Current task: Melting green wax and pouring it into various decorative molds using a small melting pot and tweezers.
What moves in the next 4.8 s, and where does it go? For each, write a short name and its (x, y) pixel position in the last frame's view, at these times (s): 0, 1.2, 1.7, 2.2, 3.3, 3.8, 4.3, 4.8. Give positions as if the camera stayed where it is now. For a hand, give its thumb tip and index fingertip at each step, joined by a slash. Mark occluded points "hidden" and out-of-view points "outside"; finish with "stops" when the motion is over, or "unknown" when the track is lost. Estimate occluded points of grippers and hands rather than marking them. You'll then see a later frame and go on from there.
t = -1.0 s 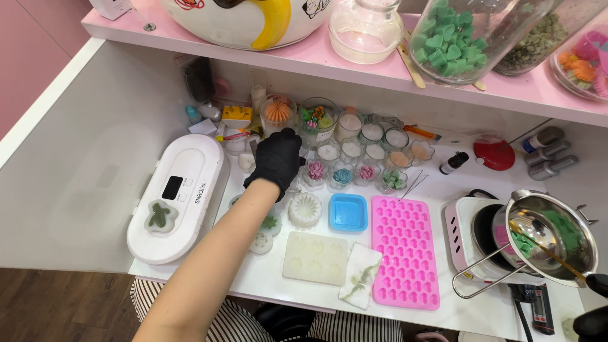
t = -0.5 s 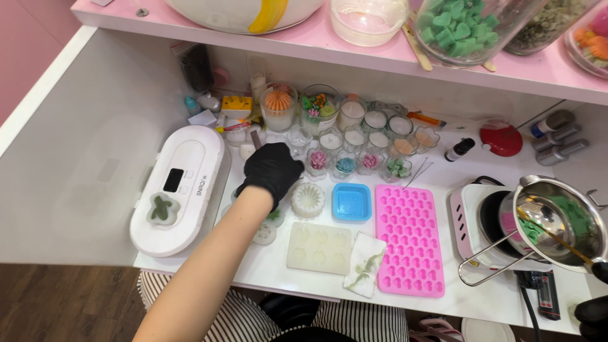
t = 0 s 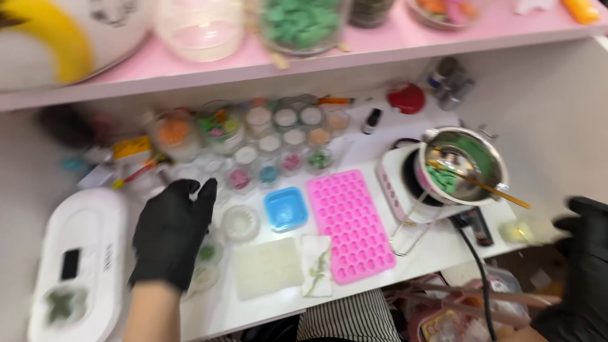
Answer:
long gold spoon: (480, 184) (510, 177) (492, 183) (494, 181) (491, 177) (466, 188) stops
right hand: (575, 210)/(586, 199) (540, 188)/(539, 176) (525, 186)/(522, 176) (506, 182)/(504, 174) (524, 180)/(515, 172) (480, 226)/(509, 216) (432, 222)/(457, 211) (433, 226)/(461, 215)

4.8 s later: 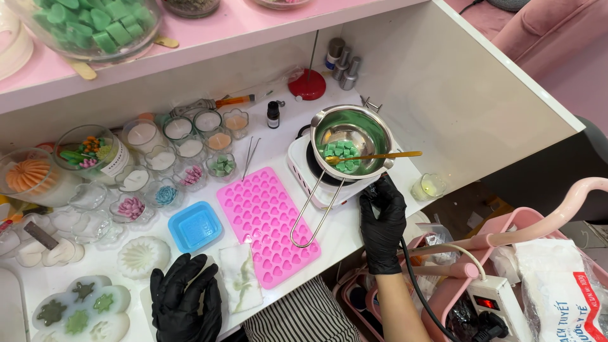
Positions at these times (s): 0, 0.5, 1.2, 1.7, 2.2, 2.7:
long gold spoon: (374, 157) (374, 157) (378, 151) (390, 152) (376, 137) (380, 138)
right hand: (363, 199)/(382, 182) (398, 180)/(406, 163) (414, 136)/(403, 138) (424, 133)/(415, 133) (415, 134)/(404, 132) (416, 135)/(404, 135)

